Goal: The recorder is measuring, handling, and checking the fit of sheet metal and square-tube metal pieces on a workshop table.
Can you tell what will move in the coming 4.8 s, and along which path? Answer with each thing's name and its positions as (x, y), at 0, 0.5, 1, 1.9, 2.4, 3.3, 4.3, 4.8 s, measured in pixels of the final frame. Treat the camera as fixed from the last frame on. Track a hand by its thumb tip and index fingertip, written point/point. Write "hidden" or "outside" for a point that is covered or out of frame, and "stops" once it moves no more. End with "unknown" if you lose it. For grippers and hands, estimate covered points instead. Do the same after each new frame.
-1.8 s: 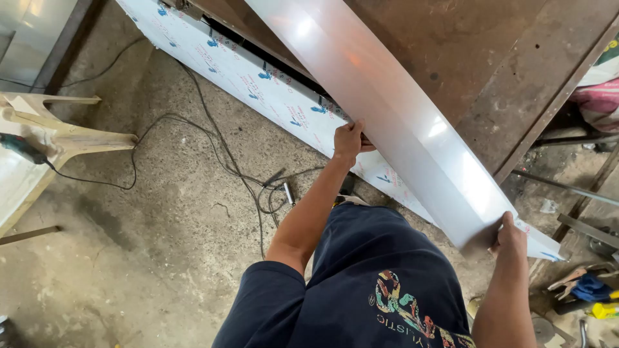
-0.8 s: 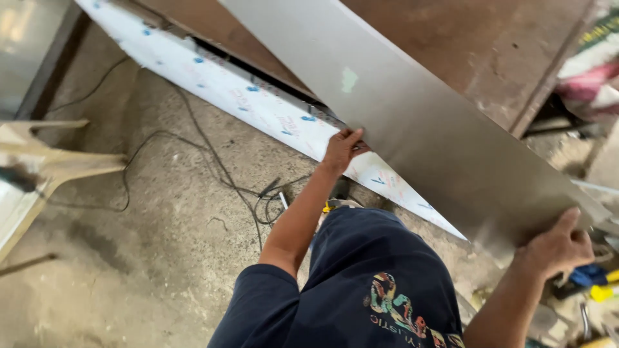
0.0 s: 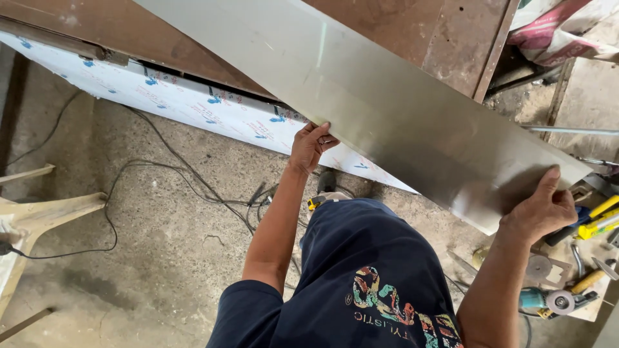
long creased stainless steel sheet: (329, 72) (294, 71) (275, 54) (279, 58) (248, 41) (240, 43) (284, 68) (278, 56)
left hand: (325, 125)/(327, 123) (328, 129)/(329, 134) (331, 132)/(328, 138) (327, 132)/(325, 137) (325, 132)/(323, 139) (322, 135)/(321, 142) (291, 119)/(291, 122) (259, 83)/(251, 92)
right hand: (557, 169)/(542, 201) (504, 168)/(497, 181) (460, 176)/(463, 189) (460, 174)/(457, 186) (463, 171)/(461, 179) (459, 170)/(458, 180) (457, 219)/(451, 221) (460, 251)/(454, 257)

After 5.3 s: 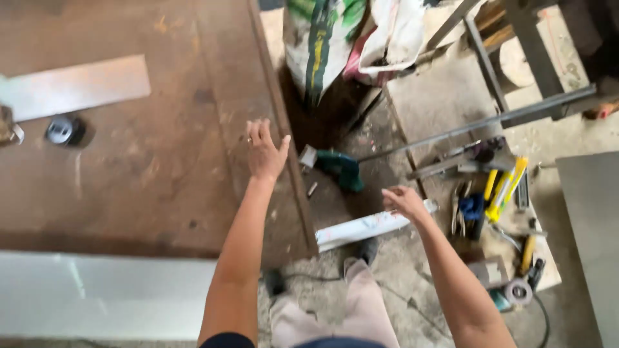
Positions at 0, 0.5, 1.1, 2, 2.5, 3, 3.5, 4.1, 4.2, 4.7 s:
long rusty steel channel bar: hidden outside outside (221, 65) (247, 95) (255, 163) (265, 165) (267, 161) (267, 162) (280, 217)
left hand: (288, 138)/(267, 119) (284, 97)/(261, 76) (275, 98)/(251, 81) (264, 105)/(234, 102) (253, 144)/(236, 140) (273, 152)/(237, 172) (272, 143)/(233, 162) (300, 175)/(263, 179) (300, 176)/(263, 179) (290, 190)/(245, 194)
right hand: (387, 193)/(389, 194) outside outside (326, 103)/(314, 55) (311, 138)/(307, 81) (378, 261)/(395, 233) (377, 251)/(400, 249) (377, 289)/(396, 291) (375, 290)/(393, 292) (362, 325)/(373, 333)

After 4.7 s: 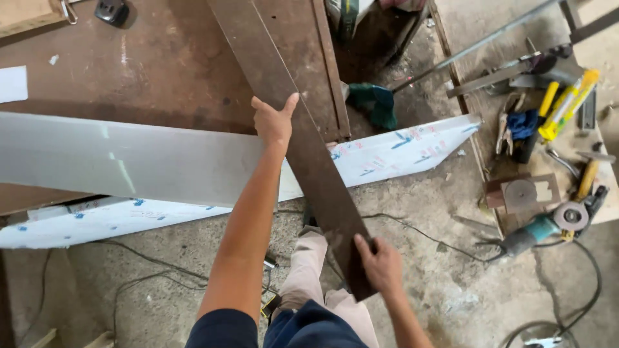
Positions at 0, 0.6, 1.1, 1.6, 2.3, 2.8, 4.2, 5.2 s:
long creased stainless steel sheet: (116, 158) (116, 158) (116, 158) (116, 158) (116, 158) (116, 158) (89, 188) (192, 197)
long rusty steel channel bar: (282, 111) (310, 119) (316, 115) (327, 142) (329, 92) (333, 62) (319, 38) (319, 38)
left hand: (298, 93)/(254, 97) (323, 99)/(305, 89) (318, 73)/(308, 64) (334, 96)/(320, 79) (330, 33)/(318, 17) (343, 31)/(328, 17) (201, 215)/(211, 211) (234, 224)/(248, 211)
right hand: (357, 238)/(370, 251) (385, 229)/(394, 257) (380, 238)/(383, 208) (358, 279)/(370, 242) (355, 193)/(368, 175) (354, 169)/(368, 147) (216, 164)/(239, 148) (470, 188)/(498, 195)

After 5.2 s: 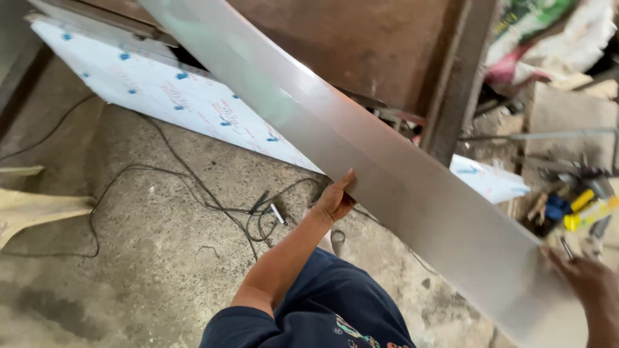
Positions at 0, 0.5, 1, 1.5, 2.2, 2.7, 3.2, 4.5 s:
long creased stainless steel sheet: (329, 130) (317, 90) (287, 90) (302, 106) (534, 144) outside (567, 76) (516, 92)
left hand: (351, 170)/(360, 168) (389, 186)/(396, 188) (256, 140)/(286, 142) (239, 93)/(225, 69) (494, 116)/(499, 104) (561, 120)/(586, 95) (536, 45)/(530, 44) (474, 80)/(451, 95)
right hand: (543, 257)/(561, 276) (437, 162)/(459, 152) (432, 183)/(439, 197) (487, 254)/(487, 259) outside unknown

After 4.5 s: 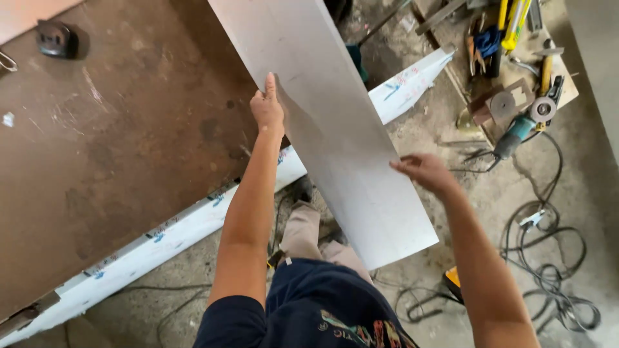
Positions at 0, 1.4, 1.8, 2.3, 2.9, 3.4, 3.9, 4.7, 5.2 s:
long creased stainless steel sheet: (309, 87) (342, 108) (348, 115) (344, 123) (339, 117) (339, 110) (327, 88) (337, 108) (336, 107)
left hand: (270, 74)/(270, 102) (316, 95)/(300, 110) (322, 114)/(289, 122) (328, 130)/(312, 142) (331, 132)/(314, 140) (325, 123)/(295, 133) (300, 90)/(284, 119) (310, 109)/(312, 127) (308, 105)/(294, 122)
right hand: (393, 165)/(400, 164) (386, 120)/(390, 130) (382, 121)/(396, 133) (389, 119)/(394, 137) (391, 122)/(386, 137) (391, 117)/(398, 111) (373, 75)/(371, 97) (377, 96)/(383, 116) (386, 100)/(396, 101)

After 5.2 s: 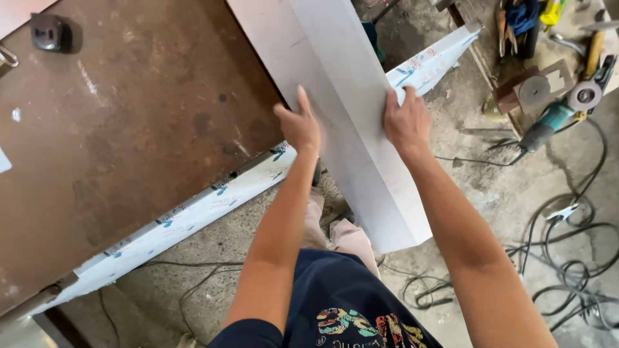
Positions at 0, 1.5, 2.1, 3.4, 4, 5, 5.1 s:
long creased stainless steel sheet: (334, 92) (325, 76) (327, 77) (334, 88) (315, 67) stops
left hand: (301, 89)/(286, 105) (323, 118)/(305, 122) (291, 46)/(275, 66) (314, 77)/(276, 64) outside (294, 43)/(274, 51) (291, 46)/(275, 55)
right hand: (392, 90)/(405, 89) (396, 117)/(407, 137) (366, 55)/(379, 59) (365, 81)/(383, 93) (371, 95)/(386, 110) (320, 35)/(327, 30) (316, 34)/(323, 27)

